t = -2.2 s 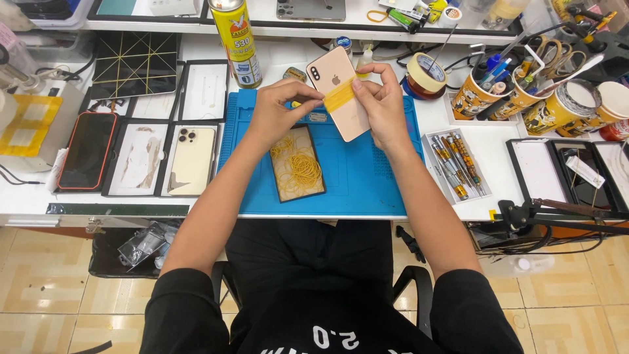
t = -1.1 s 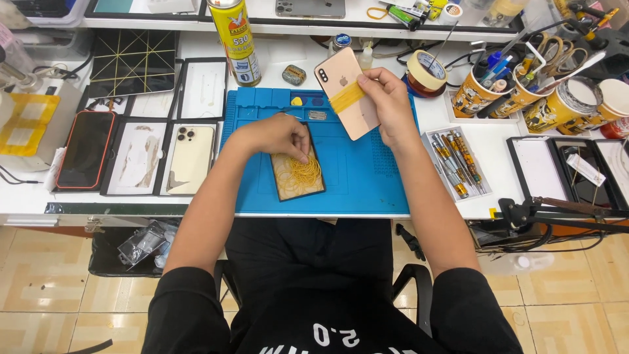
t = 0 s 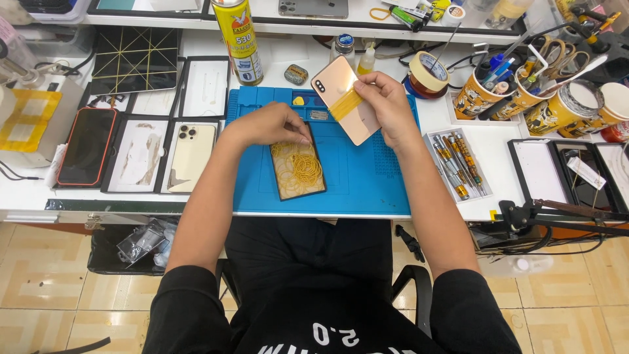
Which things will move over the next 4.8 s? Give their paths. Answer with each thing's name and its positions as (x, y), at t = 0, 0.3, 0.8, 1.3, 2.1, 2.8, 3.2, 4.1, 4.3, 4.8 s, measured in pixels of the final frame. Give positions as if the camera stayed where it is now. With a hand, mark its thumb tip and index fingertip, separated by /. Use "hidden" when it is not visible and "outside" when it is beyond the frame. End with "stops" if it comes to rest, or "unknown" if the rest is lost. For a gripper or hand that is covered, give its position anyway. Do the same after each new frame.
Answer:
gold iPhone wrapped with rubber bands: (347, 101) (346, 103) (346, 103) (345, 106) (339, 140) (362, 101) (362, 99) (346, 114) (347, 107) (346, 114)
yellow rubber band: hidden (315, 150) (314, 148) (316, 138) (321, 111) (340, 110) (343, 105) hidden hidden hidden
left hand: (311, 146)/(310, 143) (311, 143)/(311, 141) (309, 140)/(308, 139) (309, 129)/(309, 128) (316, 105)/(315, 102) (331, 111)/(320, 133) (338, 113)/(326, 137) (330, 116)/(339, 88) (329, 111)/(331, 71) (325, 125)/(326, 68)
right hand: (357, 84)/(354, 84) (356, 84)/(352, 83) (355, 84)/(353, 84) (353, 85)/(349, 87) (330, 116)/(322, 115) (365, 79)/(356, 81) (368, 76)/(360, 82) (351, 88)/(346, 85) (356, 82)/(351, 71) (349, 89)/(347, 88)

